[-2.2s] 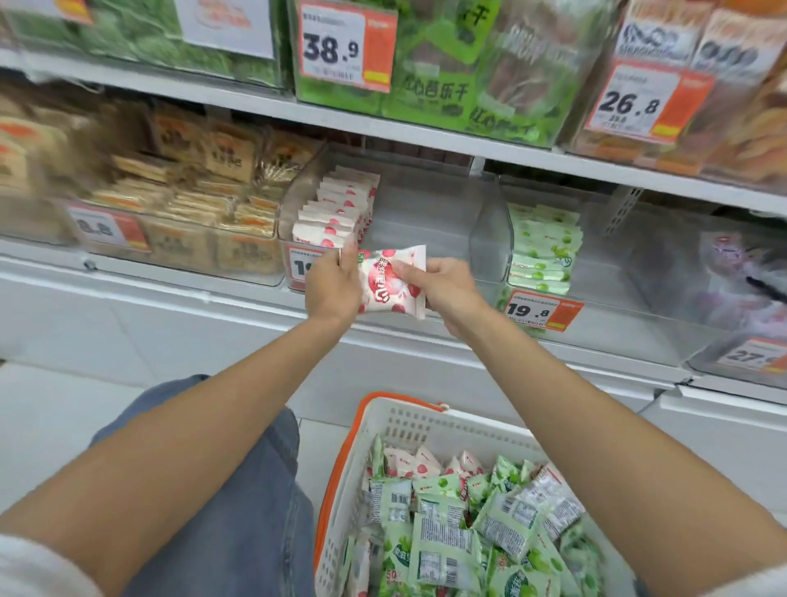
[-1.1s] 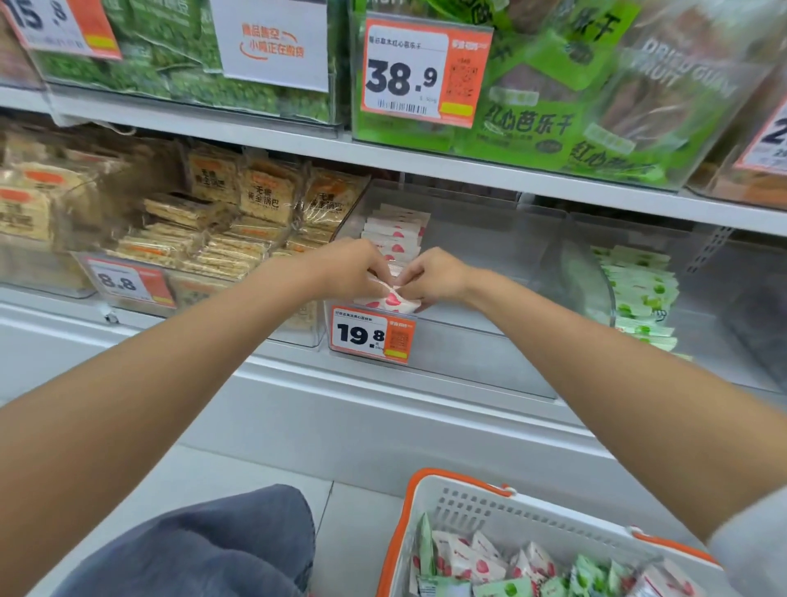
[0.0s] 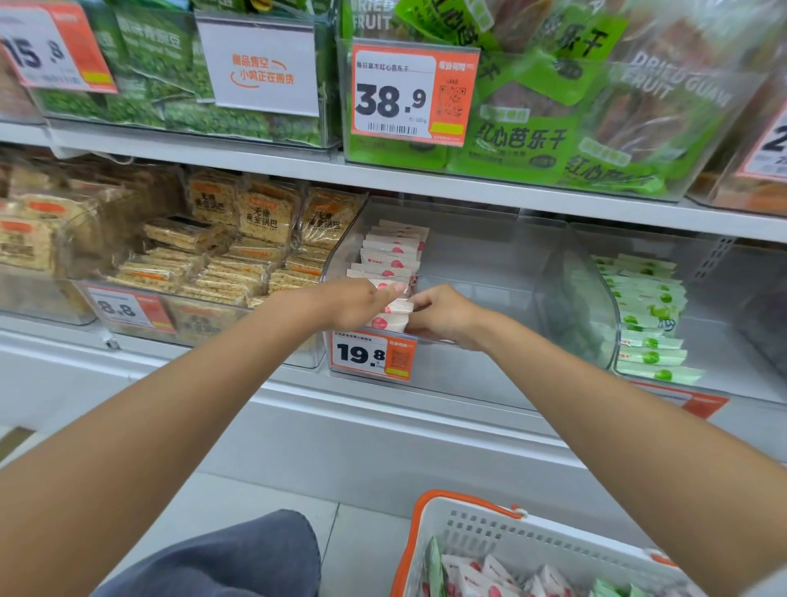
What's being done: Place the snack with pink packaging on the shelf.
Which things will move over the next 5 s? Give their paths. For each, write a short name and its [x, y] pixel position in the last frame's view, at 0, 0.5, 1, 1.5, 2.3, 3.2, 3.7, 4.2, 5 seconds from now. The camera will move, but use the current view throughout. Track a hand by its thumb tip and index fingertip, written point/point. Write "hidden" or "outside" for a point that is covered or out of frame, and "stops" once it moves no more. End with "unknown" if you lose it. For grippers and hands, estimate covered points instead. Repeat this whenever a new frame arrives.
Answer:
pink snack packet: [479, 595] [479, 595] [479, 595] [479, 595] [487, 580] [371, 295] [372, 306] [375, 305] [382, 315]
left hand: [403, 284]/[379, 307] [340, 272]/[338, 292] [347, 284]/[346, 309] [435, 512]/[425, 537] [432, 561]/[440, 553] [331, 282]/[338, 255] [368, 302]/[376, 286] [378, 310]/[354, 300] [387, 325]/[367, 325]
right hand: [399, 328]/[392, 325] [387, 272]/[367, 313] [409, 262]/[398, 281] [526, 526]/[520, 531] [497, 558]/[509, 574] [375, 293]/[379, 282] [400, 282]/[402, 300] [397, 316]/[393, 317] [402, 312]/[399, 313]

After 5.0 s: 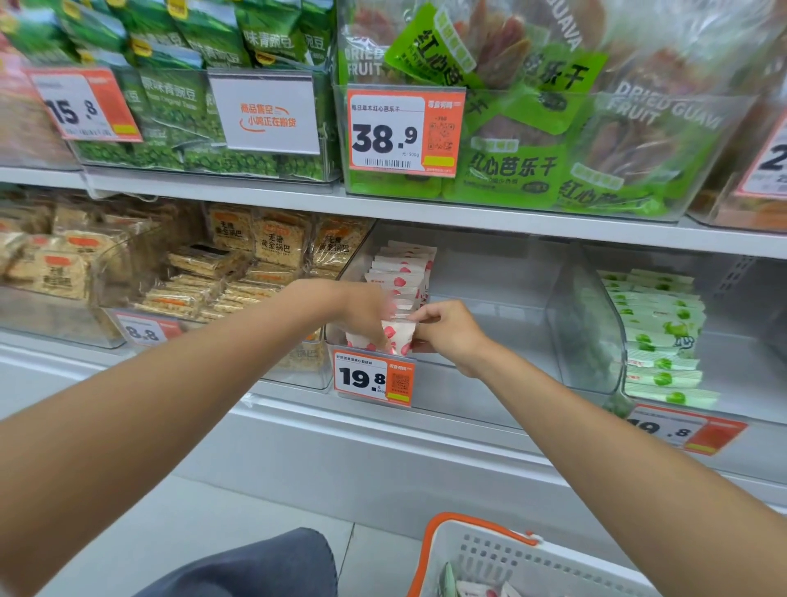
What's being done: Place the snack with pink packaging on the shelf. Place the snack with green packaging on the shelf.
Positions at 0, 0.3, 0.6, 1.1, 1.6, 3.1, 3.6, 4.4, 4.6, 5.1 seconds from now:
pink snack packet: [386, 337] [392, 340] [390, 347] [398, 348] [374, 344] [366, 342] stops
green snack packet: hidden hidden hidden hidden hidden hidden hidden [774, 435] outside [674, 350]
left hand: [392, 346]/[373, 347] [402, 349]/[385, 349] [416, 330]/[389, 335] [396, 321]/[378, 338] [323, 292]/[321, 311] [448, 472]/[436, 494] outside [755, 371]/[717, 416] [714, 319]/[689, 334] [676, 328]/[643, 335]
right hand: [407, 333]/[403, 334] [412, 327]/[407, 329] [406, 331]/[408, 328] [411, 332]/[414, 327] [381, 330]/[376, 342] [515, 479]/[507, 486] outside outside/[757, 423] outside/[784, 346] [658, 365]/[673, 351]

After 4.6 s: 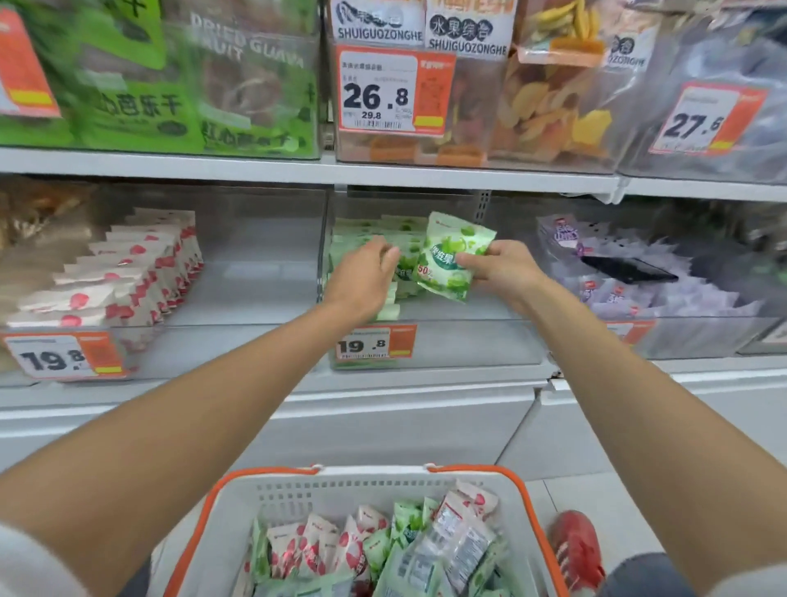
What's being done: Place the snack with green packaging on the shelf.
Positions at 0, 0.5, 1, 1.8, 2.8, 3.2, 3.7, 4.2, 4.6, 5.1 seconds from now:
green snack packet: [450, 256] [412, 281] [410, 276] [414, 280] hidden hidden hidden hidden hidden hidden
green snack packet: [412, 574] hidden hidden [404, 582] [431, 298] [415, 285] [414, 289] stops
left hand: [395, 246]/[390, 263] [389, 260]/[377, 271] [392, 259]/[380, 269] [321, 514]/[316, 529] [394, 308]/[382, 289] [374, 264]/[378, 260] [364, 271]/[377, 264] [372, 270]/[378, 261] [342, 400]/[347, 412] [321, 510]/[324, 519]
right hand: [455, 265]/[455, 263] [399, 295]/[418, 282] [409, 298]/[423, 288] [443, 570]/[408, 534] [443, 312]/[443, 298] [419, 298]/[433, 283] [402, 286]/[418, 290] [415, 284]/[441, 291] [404, 396]/[397, 396] [437, 591]/[443, 570]

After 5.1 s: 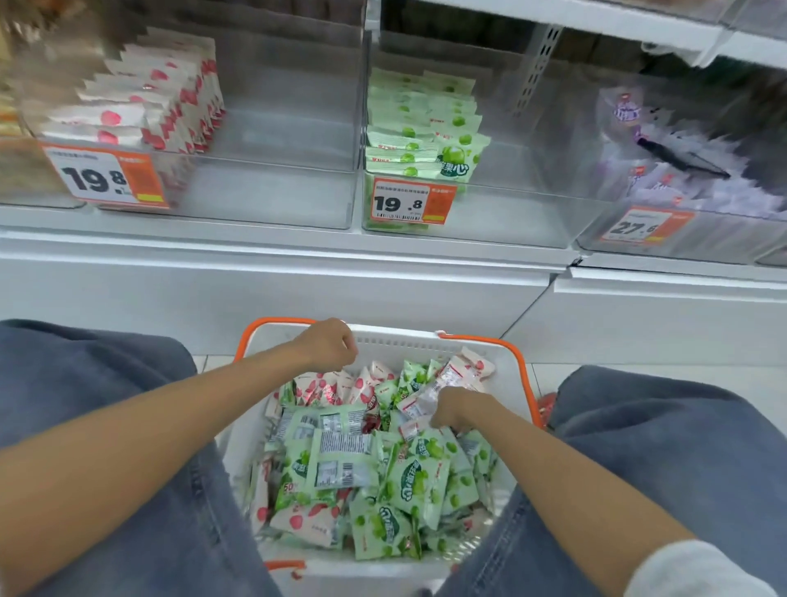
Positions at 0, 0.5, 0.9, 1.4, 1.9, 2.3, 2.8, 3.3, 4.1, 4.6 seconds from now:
green snack packet: hidden [427, 431] [421, 322] [501, 117] [452, 171] [452, 167] [460, 164] stops
pink snack packet: hidden hidden [419, 410] [419, 410] [419, 410] [419, 410] [419, 410] [417, 411] [354, 299] [283, 174]
left hand: [347, 353]/[349, 361] [359, 373]/[366, 373] [418, 347]/[414, 321] [429, 128]/[438, 116] [410, 134]/[426, 129] [413, 132]/[428, 128] [428, 145]/[442, 160] [327, 356]/[336, 366] [345, 266]/[336, 290] [258, 102]/[243, 156]
right hand: [437, 425]/[442, 413] [446, 414]/[445, 403] [429, 317]/[426, 312] [511, 106]/[509, 99] [448, 180]/[471, 179] [443, 181]/[459, 167] [493, 158]/[486, 148] [433, 390]/[422, 383] [379, 264]/[368, 301] [290, 202]/[295, 182]

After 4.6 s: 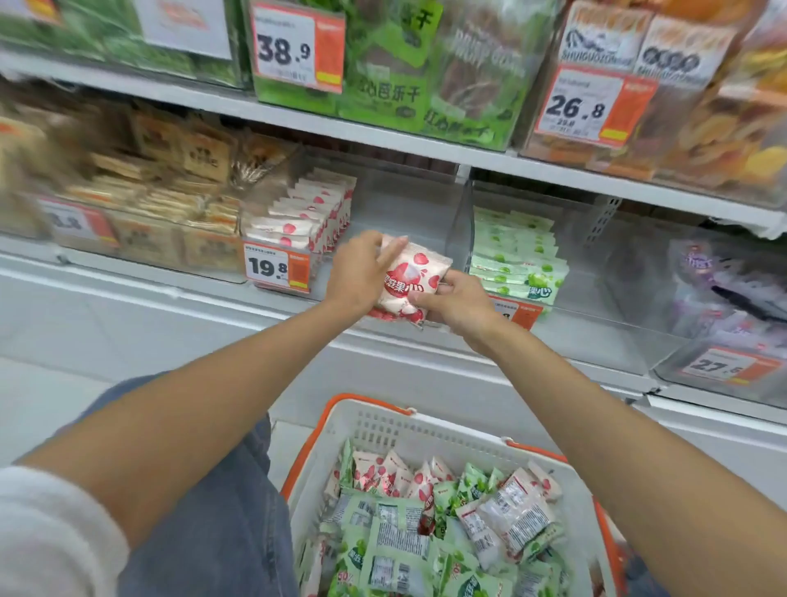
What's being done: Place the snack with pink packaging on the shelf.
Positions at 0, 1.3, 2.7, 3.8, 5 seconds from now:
pink snack packet: [409, 282] [369, 209] [379, 210] [379, 210] hidden
pink snack packet: hidden hidden [422, 478] [564, 289] [377, 213]
left hand: [402, 232]/[383, 266] [336, 209]/[332, 199] [378, 466]/[370, 478] [570, 259]/[549, 282] [331, 203]/[320, 202]
right hand: [409, 302]/[413, 287] [372, 222]/[376, 225] [435, 479]/[429, 457] [568, 296]/[563, 287] [374, 216]/[382, 215]

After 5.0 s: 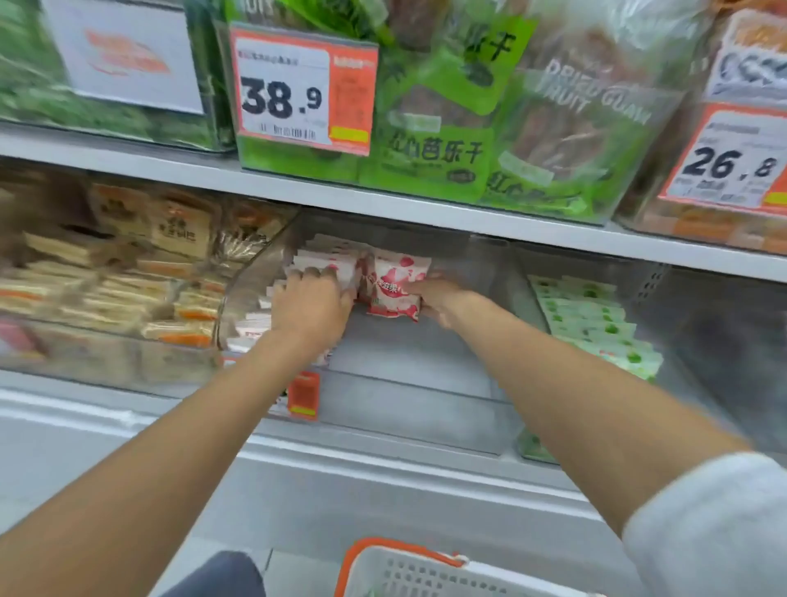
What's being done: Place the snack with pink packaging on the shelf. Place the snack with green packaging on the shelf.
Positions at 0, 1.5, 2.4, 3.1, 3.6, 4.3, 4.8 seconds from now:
green snack packet: hidden hidden outside [682, 451] [620, 380] [611, 381] [611, 384]
left hand: [344, 285]/[327, 281] [414, 365]/[412, 385] outside [699, 502]/[670, 445] [634, 373]/[606, 334] [634, 368]/[609, 338] [614, 365]/[582, 351]
right hand: [395, 291]/[402, 287] [474, 387]/[465, 385] outside [723, 464]/[770, 480] [641, 392]/[641, 369] [604, 398]/[621, 389] [613, 405]/[618, 388]

